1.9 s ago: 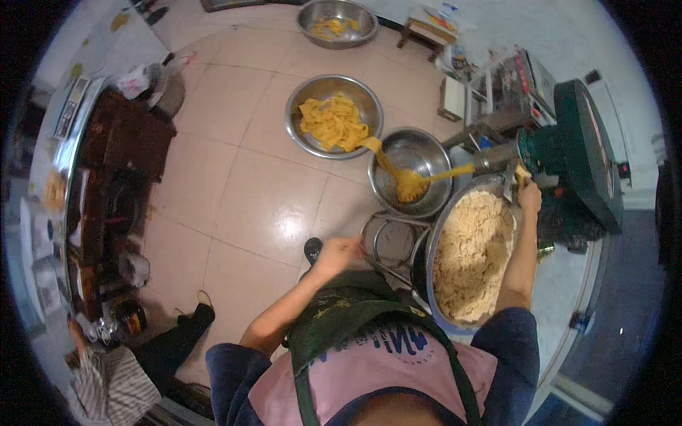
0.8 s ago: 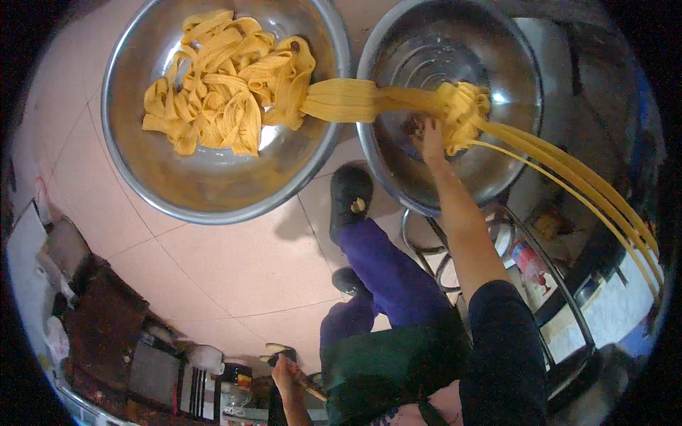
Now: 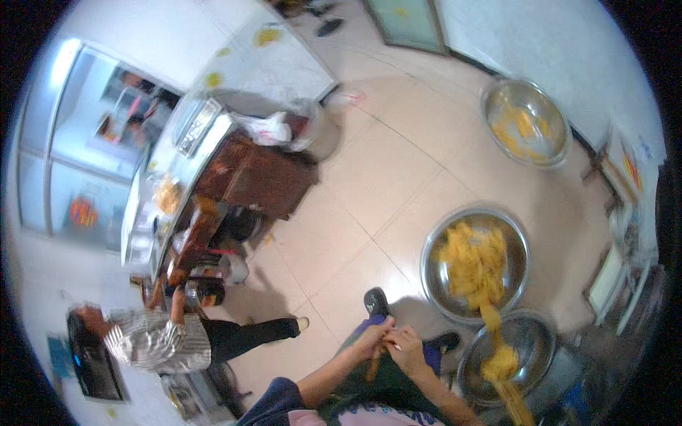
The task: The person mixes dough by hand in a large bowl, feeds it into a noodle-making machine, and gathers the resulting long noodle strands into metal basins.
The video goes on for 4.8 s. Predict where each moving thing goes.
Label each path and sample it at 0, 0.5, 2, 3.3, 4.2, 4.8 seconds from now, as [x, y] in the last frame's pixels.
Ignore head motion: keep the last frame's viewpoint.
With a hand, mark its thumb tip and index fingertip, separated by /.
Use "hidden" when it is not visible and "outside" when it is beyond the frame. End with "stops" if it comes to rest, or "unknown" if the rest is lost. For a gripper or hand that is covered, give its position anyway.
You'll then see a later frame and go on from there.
short wooden stick: [374, 362] [274, 275] [274, 144] [278, 119] [258, 322] outside
left hand: [392, 328]/[395, 334] [267, 227]/[272, 245] [253, 159]/[259, 155] [277, 133]/[276, 137] [360, 334]/[360, 334] outside
right hand: [386, 341]/[387, 338] [340, 255]/[336, 247] [352, 62]/[356, 62] [274, 111]/[277, 115] [258, 316]/[257, 313] outside

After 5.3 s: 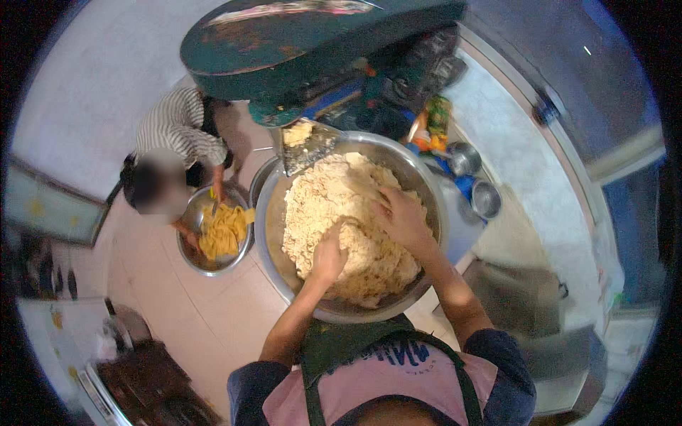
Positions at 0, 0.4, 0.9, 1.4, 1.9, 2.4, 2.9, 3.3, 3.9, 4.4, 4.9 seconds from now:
short wooden stick: [384, 199] [303, 131] [310, 129] [307, 129] [304, 130] [301, 130] [315, 136] [311, 148] [412, 182] [405, 181] [411, 186]
left hand: [343, 253]/[338, 223] [336, 239]/[317, 231] [326, 165]/[294, 164] [319, 164]/[301, 149] [317, 229]/[310, 218] [314, 207]/[297, 189] [343, 224]/[329, 207] [343, 221]/[309, 209] [326, 201]/[309, 207] [326, 210]/[314, 216] [343, 242]/[318, 223]
right hand: [376, 202]/[382, 189] [312, 135]/[309, 137] [318, 127]/[327, 128] [311, 141]/[313, 136] [319, 134]/[321, 136] [310, 131]/[314, 129] [321, 131]/[322, 130] [319, 147]/[313, 139] [414, 182]/[408, 172] [411, 185]/[404, 174] [410, 189]/[403, 176]

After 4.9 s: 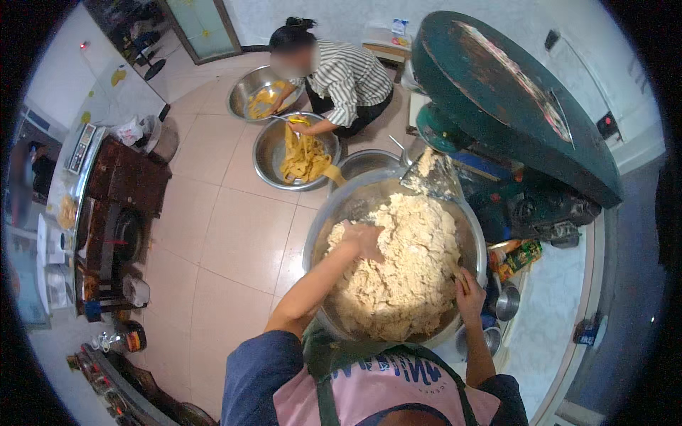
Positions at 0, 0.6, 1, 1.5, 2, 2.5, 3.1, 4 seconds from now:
short wooden stick: [461, 280] [464, 254] [455, 203] [441, 171] hidden hidden [442, 168] [434, 155]
crumbly pale dough: [394, 266] [411, 271] [401, 266] [397, 266] [400, 258] [392, 267] stops
left hand: [381, 263]/[379, 231] [413, 245]/[410, 219] [426, 219]/[419, 184] [385, 226]/[387, 221] [433, 196]/[434, 192] [388, 244]/[383, 248] [355, 291]/[355, 278] [355, 293]/[351, 288]
right hand: [458, 281]/[464, 269] [468, 268]/[473, 255] [447, 200]/[448, 188] [451, 186]/[445, 181] [449, 167]/[454, 169] [456, 173]/[457, 175] [449, 182]/[443, 159] [439, 160]/[438, 156]

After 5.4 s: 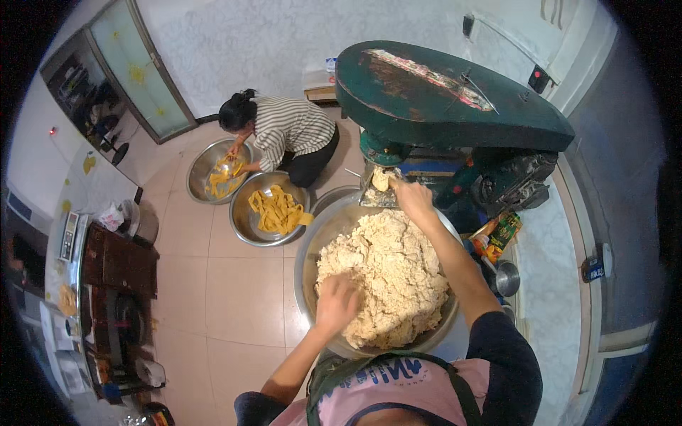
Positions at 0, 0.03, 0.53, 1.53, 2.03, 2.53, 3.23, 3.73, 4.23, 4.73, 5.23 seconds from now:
short wooden stick: [392, 180] [386, 183] [394, 190] [412, 205] [449, 272] [450, 273] [446, 272] [445, 260] [425, 225] [400, 186] [390, 180]
left hand: [355, 295]/[351, 283] [358, 288]/[353, 274] [368, 203]/[365, 197] [371, 211]/[360, 224] [393, 220]/[369, 215] [351, 308]/[348, 282] [340, 299]/[350, 276] [382, 215]/[397, 193] [388, 225]/[389, 174] [396, 193]/[376, 177] [397, 213]/[387, 190]
right hand: [396, 190]/[391, 184] [394, 192]/[387, 184] [382, 190]/[373, 185] [423, 214]/[416, 203] [448, 279]/[451, 266] [447, 278]/[450, 263] [444, 278]/[446, 264] [444, 267]/[445, 253] [401, 202]/[399, 196] [403, 187]/[397, 187] [397, 188]/[393, 182]

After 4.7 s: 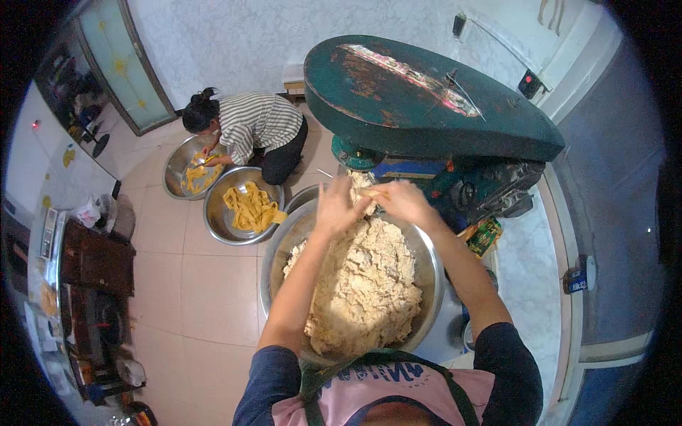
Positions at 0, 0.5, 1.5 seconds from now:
left hand: [369, 200]/[350, 182] [369, 221]/[360, 196] [366, 216]/[361, 192]

